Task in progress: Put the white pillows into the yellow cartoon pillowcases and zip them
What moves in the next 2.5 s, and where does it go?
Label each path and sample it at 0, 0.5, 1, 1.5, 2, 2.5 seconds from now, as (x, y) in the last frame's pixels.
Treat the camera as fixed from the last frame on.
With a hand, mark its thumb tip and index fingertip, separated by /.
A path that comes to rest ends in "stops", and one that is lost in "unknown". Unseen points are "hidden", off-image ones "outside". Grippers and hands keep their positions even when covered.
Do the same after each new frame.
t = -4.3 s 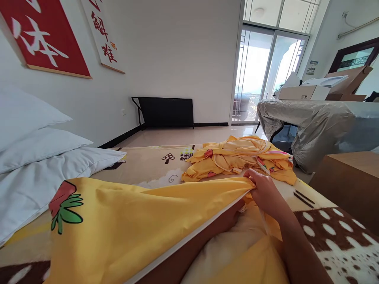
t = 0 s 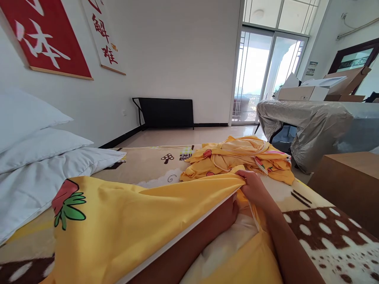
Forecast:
right hand: (243, 186)/(232, 183) (243, 189)/(231, 181) (246, 185)/(234, 176) (246, 188)/(237, 186) (246, 190)/(241, 192) (246, 190)/(242, 193)

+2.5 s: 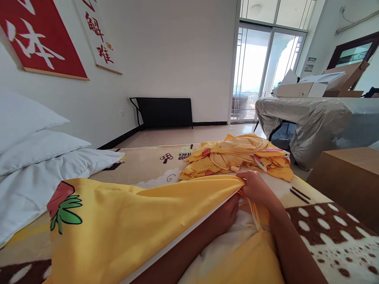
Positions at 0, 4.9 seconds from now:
right hand: (244, 188)/(240, 191) (239, 172)/(237, 176)

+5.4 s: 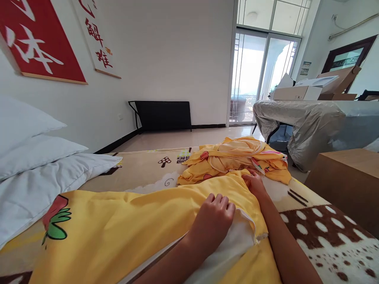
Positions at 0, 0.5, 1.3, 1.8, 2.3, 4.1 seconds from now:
yellow cartoon pillowcase: (151, 229) (157, 238) outside outside hidden (104, 252)
white pillow: (225, 252) outside hidden hidden hidden outside
left hand: (224, 210)/(225, 214) outside (66, 259)/(98, 242) unknown
right hand: (242, 175)/(245, 170) (239, 174)/(240, 176) (350, 101)/(335, 122) (332, 85)/(309, 110) (228, 129)/(225, 143) (242, 192)/(236, 189)

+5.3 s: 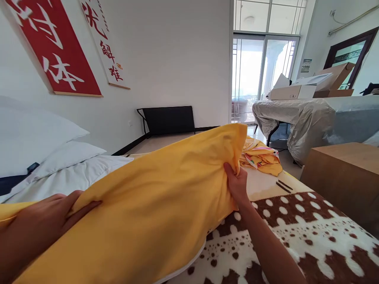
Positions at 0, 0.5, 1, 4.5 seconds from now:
yellow cartoon pillowcase: (142, 213) (129, 206) (135, 213) (83, 220)
white pillow: (172, 275) (185, 271) (183, 270) (115, 270)
right hand: (225, 165)/(224, 169) (222, 167)/(223, 174) (218, 168)/(218, 174) (213, 192)/(212, 195)

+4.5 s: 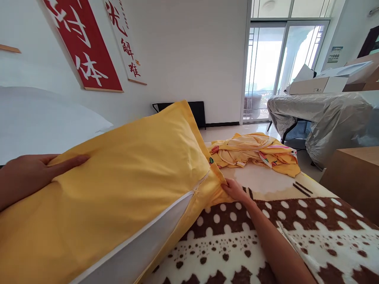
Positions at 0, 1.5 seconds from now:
yellow cartoon pillowcase: (110, 201) (105, 211)
white pillow: (136, 248) (146, 251)
left hand: (90, 157)/(73, 176) (85, 174)/(73, 171)
right hand: (224, 188)/(224, 190) (203, 207)/(194, 193)

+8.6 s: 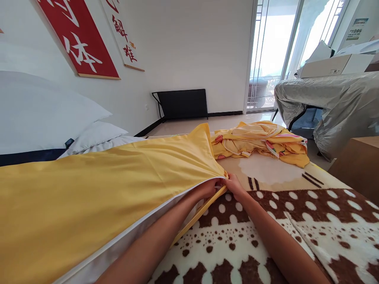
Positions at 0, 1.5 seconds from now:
white pillow: (113, 251) (122, 250)
left hand: (223, 182)/(222, 182) (223, 178)/(223, 174)

